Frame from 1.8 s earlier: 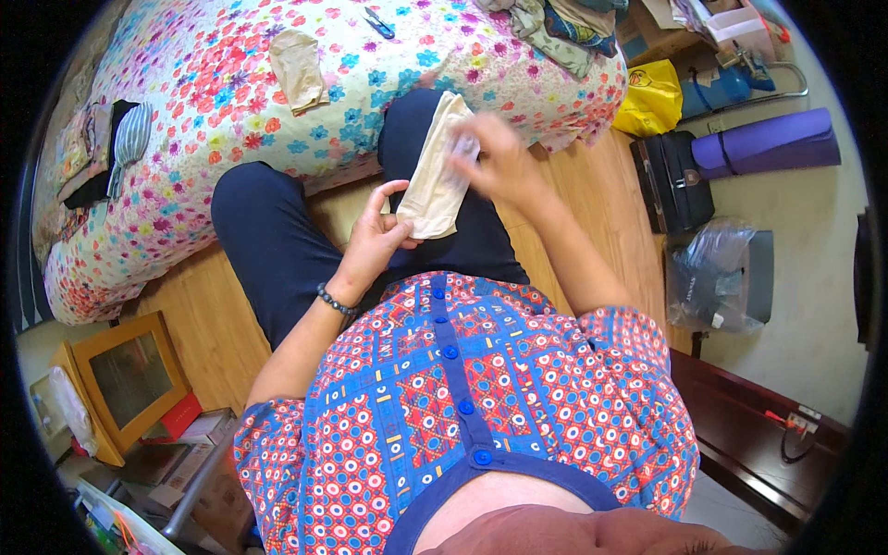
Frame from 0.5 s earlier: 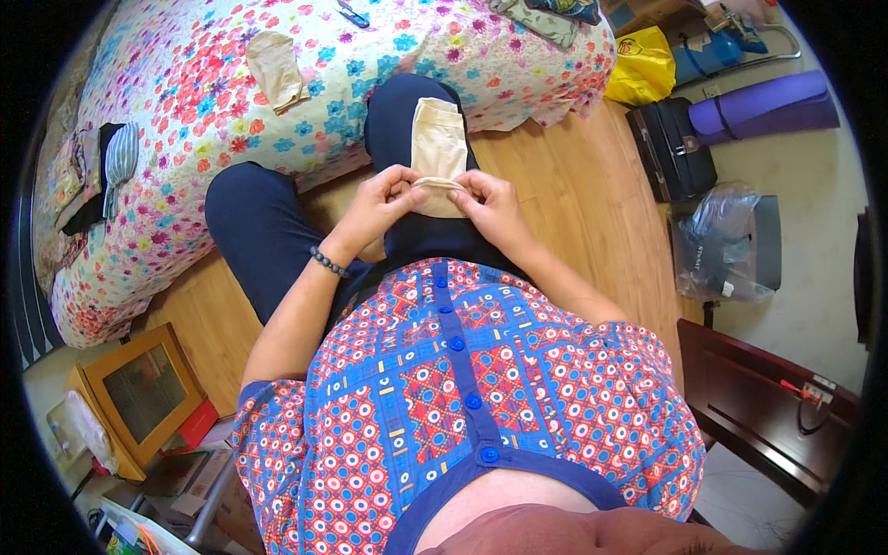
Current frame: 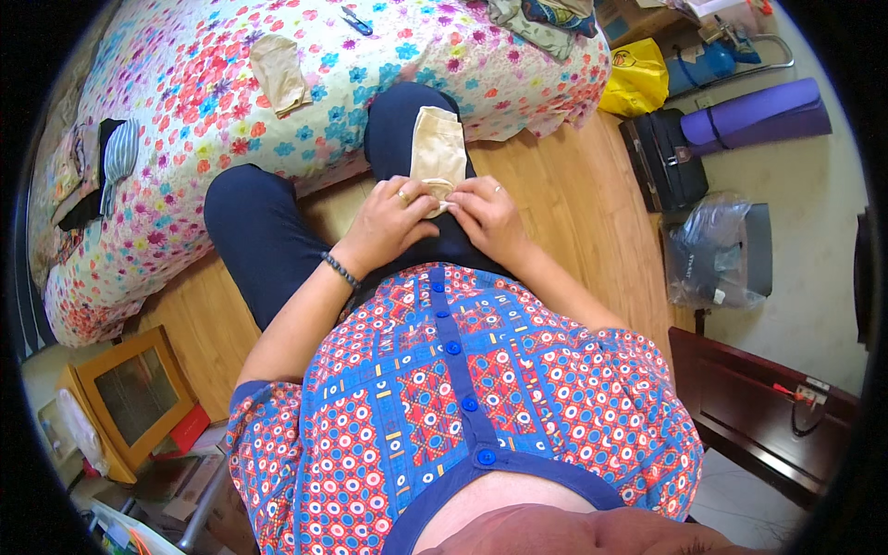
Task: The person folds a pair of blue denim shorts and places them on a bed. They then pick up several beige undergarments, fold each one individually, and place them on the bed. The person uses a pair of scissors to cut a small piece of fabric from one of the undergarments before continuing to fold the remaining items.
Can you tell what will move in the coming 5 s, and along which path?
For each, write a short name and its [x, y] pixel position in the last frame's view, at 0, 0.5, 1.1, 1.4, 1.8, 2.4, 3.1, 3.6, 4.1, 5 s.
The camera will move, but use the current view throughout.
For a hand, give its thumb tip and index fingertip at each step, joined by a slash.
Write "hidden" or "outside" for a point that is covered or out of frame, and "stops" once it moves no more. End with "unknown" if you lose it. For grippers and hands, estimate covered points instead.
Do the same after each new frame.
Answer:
beige sock-like undergarment: [438, 161] [438, 151] [435, 137] [442, 133] [437, 127] [429, 151] [378, 146] [381, 143] [394, 144] [333, 158]
left hand: [434, 220]/[429, 202] [437, 191]/[432, 179] [434, 162]/[428, 152] [438, 149]/[427, 140] [434, 120]/[422, 113] [421, 153]/[419, 145] [361, 142]/[368, 137] [362, 144]/[368, 143] [373, 154]/[379, 152] [334, 159]/[332, 152]
right hand: [454, 205]/[456, 198] [447, 189]/[451, 182] [446, 162]/[450, 158] [447, 158]/[452, 151] [447, 125]/[453, 129] [431, 147]/[435, 132] [386, 150]/[383, 138] [383, 149]/[379, 137] [406, 136]/[401, 124] [347, 161]/[338, 148]

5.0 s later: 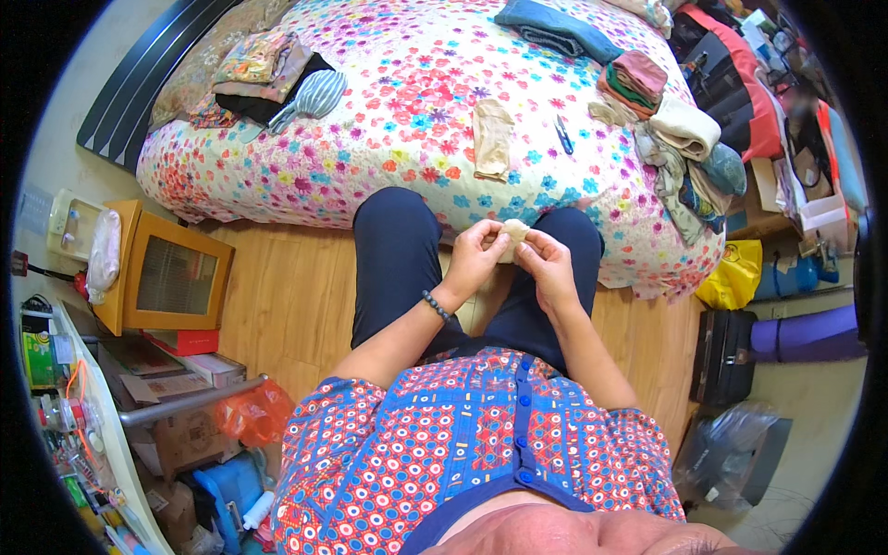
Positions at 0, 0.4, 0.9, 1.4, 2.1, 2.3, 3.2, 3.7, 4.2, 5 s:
beige sock-like undergarment: [512, 239] [521, 207] [625, 147] stops
left hand: [507, 238]/[507, 231] [500, 209]/[499, 200] [445, 164]/[443, 159] [358, 126]/[345, 115] [366, 143]/[357, 129] [373, 137]/[365, 123] [364, 118]/[366, 117] [344, 107]/[347, 117] [341, 113]/[343, 113] [355, 146]/[351, 150]
right hand: [519, 246]/[514, 232] [527, 205]/[526, 195] [622, 173]/[625, 165] stops

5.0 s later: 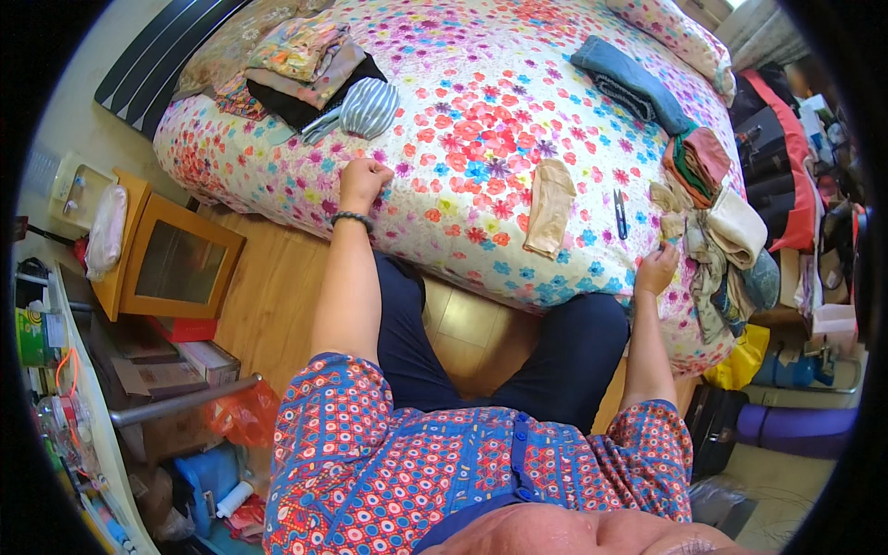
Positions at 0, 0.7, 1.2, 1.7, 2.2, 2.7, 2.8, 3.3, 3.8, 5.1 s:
left hand: [393, 171]/[387, 174] [427, 142]/[428, 139] [416, 130]/[422, 130] [417, 125]/[425, 128] [425, 122]/[433, 139] [445, 134]/[448, 137] [446, 133]/[449, 135] [429, 124]/[435, 140] [424, 125]/[432, 147] [310, 180]/[320, 178]
right hand: [661, 251]/[664, 243] [663, 246]/[666, 238] [667, 246]/[670, 238] [667, 246]/[671, 237] [667, 245]/[671, 237] [668, 246]/[672, 237] [668, 247]/[672, 238] [667, 246]/[670, 238] [664, 250]/[667, 242] [528, 242]/[545, 231]

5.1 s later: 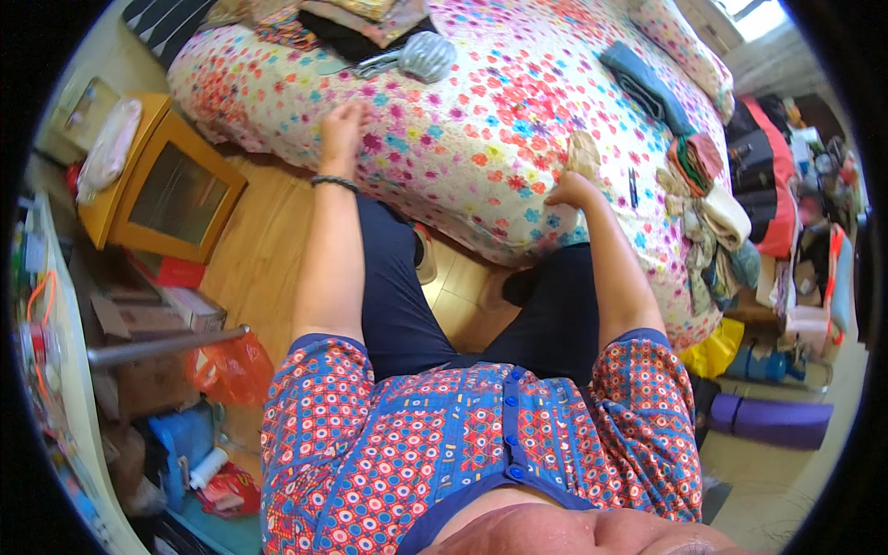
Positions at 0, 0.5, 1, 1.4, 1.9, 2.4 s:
wooden cabinet door with glass panel: [176, 194] [176, 194] [176, 194] [176, 194] [177, 195] [158, 243]
left hand: [362, 105]/[370, 107] [303, 176]/[315, 173] [209, 232]/[218, 226] [204, 221]/[209, 220] [217, 231]/[217, 230] [158, 236]/[147, 247]
right hand: [550, 203]/[564, 196] [546, 192]/[559, 187] [517, 171]/[530, 159] [203, 135]/[211, 108] [186, 124]/[193, 106] [191, 257]/[194, 243]

